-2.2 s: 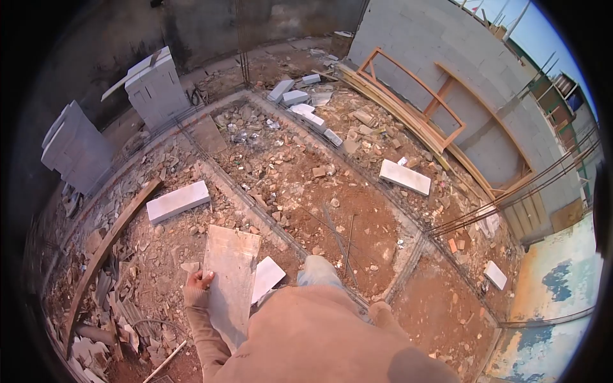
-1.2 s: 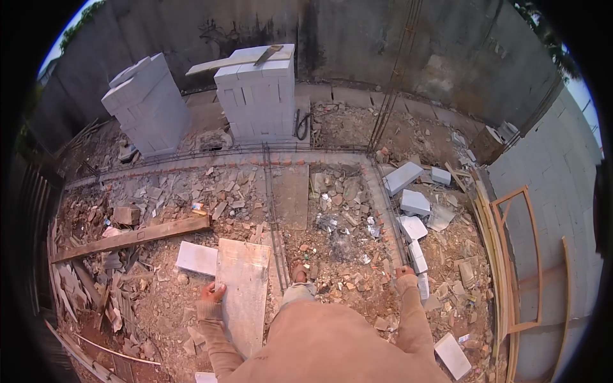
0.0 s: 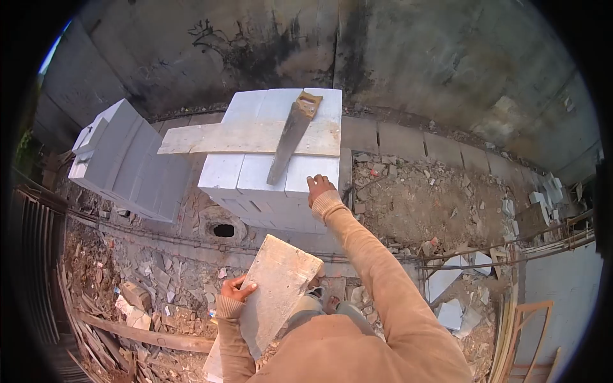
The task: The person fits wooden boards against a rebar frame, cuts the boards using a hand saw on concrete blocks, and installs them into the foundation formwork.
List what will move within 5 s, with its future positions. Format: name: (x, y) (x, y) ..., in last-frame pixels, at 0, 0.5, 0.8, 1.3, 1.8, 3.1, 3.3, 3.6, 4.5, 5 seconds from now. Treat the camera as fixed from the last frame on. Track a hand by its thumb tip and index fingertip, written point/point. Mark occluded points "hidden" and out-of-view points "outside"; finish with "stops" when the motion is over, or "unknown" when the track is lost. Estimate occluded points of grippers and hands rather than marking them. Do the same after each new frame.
short wide wooden board: (268, 299) (242, 229) (270, 180) (296, 180) (302, 171) (297, 174) (302, 177) (303, 173) hidden hidden
hand saw with wooden handle: (293, 134) (293, 125) (372, 93) (432, 233) (393, 219) (366, 186) (362, 184) (362, 181) (366, 165) (366, 167)
left hand: (255, 288)/(253, 279) (231, 208)/(230, 199) (280, 156)/(278, 151) (341, 174)/(338, 166) (351, 224)/(345, 222) (323, 203)/(336, 175) (328, 204)/(341, 179) (336, 191)/(336, 163) unknown
right hand: (312, 197)/(313, 183) (282, 151)/(275, 141) (391, 84)/(390, 108) (468, 221)/(460, 232) (430, 189)/(429, 209) (363, 221)/(364, 223) (359, 218)/(361, 222) (358, 218)/(361, 222) (361, 201)/(367, 208) (364, 202)/(367, 209)

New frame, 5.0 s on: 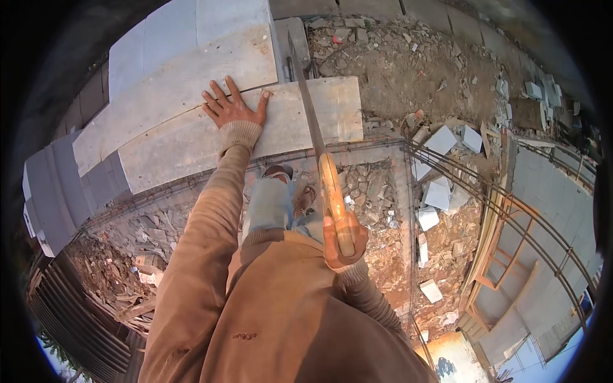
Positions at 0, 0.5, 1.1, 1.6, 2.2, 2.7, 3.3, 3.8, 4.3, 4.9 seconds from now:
hand saw with wooden handle: (324, 158) (323, 186) (317, 176) (327, 189) (327, 189) (324, 191) (325, 195) (309, 127) (294, 81) (303, 104)
right hand: (327, 211)/(334, 220) (325, 240)/(330, 247) (317, 237)/(320, 236) (328, 257)/(329, 254) (328, 252)/(328, 245) (331, 259)/(333, 242) (330, 265)/(332, 256) (314, 176)/(316, 180) (300, 114)/(303, 119) (311, 145)/(311, 146)

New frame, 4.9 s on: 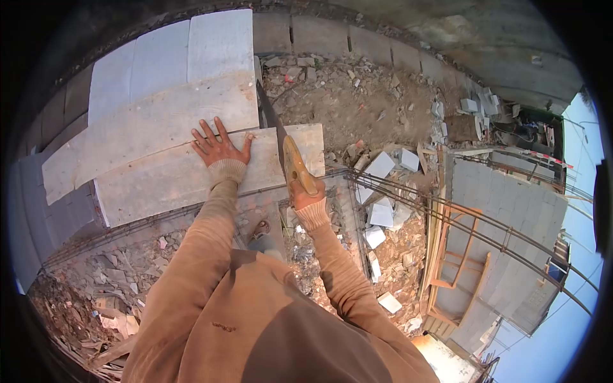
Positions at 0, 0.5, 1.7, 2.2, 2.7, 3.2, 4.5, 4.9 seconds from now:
short wide wooden board: (211, 170) hidden (206, 174) (207, 174) (208, 173) (208, 174) (201, 176) (194, 175)
hand saw with wooden handle: (287, 148) (321, 248) (294, 207) (278, 148) (300, 215) (325, 268) (341, 244) (341, 187)
right hand: (294, 182)/(294, 182) (337, 289)/(332, 276) (311, 233)/(310, 237) (280, 157)/(281, 165) (309, 245)/(307, 251) (337, 300)/(335, 303) (315, 283)/(320, 286) (298, 208)/(303, 208)

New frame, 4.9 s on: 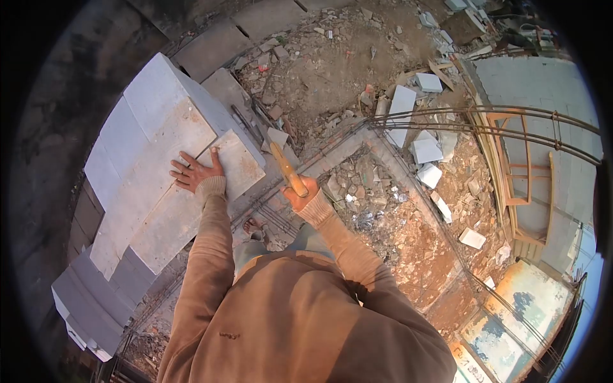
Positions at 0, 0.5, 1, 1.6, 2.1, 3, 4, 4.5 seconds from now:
short wide wooden board: (191, 206) (188, 208) (184, 212) (338, 271) (427, 292) (392, 327) (419, 367) (412, 373)
hand saw with wooden handle: (278, 158) (151, 152) (135, 177) (143, 230) hidden hidden hidden hidden
right hand: (282, 193)/(289, 190) (161, 196)/(167, 176) (149, 210)/(149, 191) (341, 302)/(366, 305) (405, 299)/(411, 305) (390, 335)/(379, 337) (419, 372)/(411, 373) (412, 377)/(404, 378)

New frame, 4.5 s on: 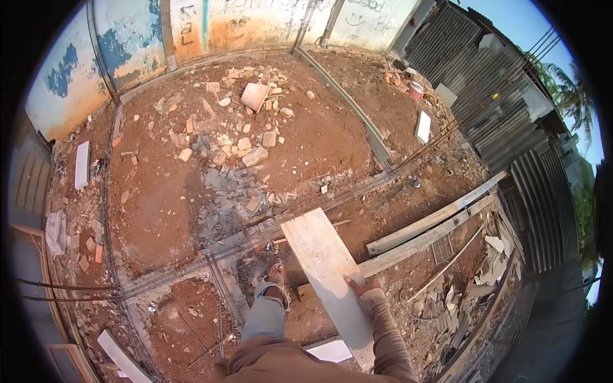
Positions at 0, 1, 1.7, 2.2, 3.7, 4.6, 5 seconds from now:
short wide wooden board: (333, 278) (372, 111) (359, 59) (331, 33) (277, 52) stops
left hand: (228, 354)/(225, 354) (283, 118)/(278, 119) (304, 55)/(301, 57) (301, 29)/(300, 34) (261, 53)/(259, 56) (263, 51)/(260, 55) (265, 60)/(262, 62)
right hand: (347, 280)/(363, 281) (375, 107)/(383, 113) (367, 60)/(368, 60) (338, 34)/(337, 33) (280, 52)/(279, 50) stops

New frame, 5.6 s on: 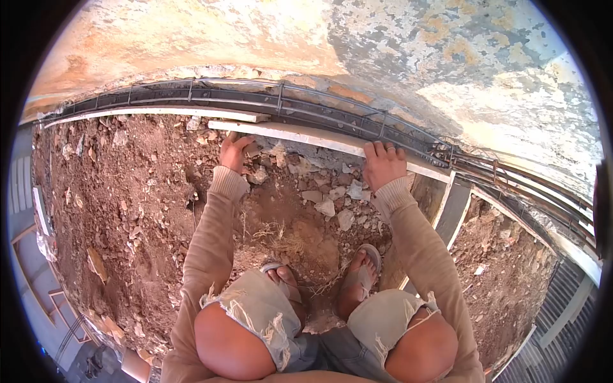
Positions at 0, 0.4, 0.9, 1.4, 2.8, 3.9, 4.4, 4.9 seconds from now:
short wide wooden board: (332, 142) (338, 148) (345, 146) (334, 145) (360, 149) (354, 149) (350, 147) (341, 147)
left hand: (244, 136)/(243, 127) (245, 118)/(252, 115) (247, 113)/(256, 111) (246, 114)/(244, 117) (242, 116)/(228, 115) (237, 121)/(206, 121) (240, 119)/(210, 121) (248, 124)/(208, 113)
right hand: (371, 162)/(371, 150) (370, 165)/(371, 152) (394, 169)/(399, 154) (389, 168)/(397, 153) (443, 187)/(451, 173) (437, 185)/(441, 175) (437, 182)/(440, 175) (429, 181)/(440, 169)

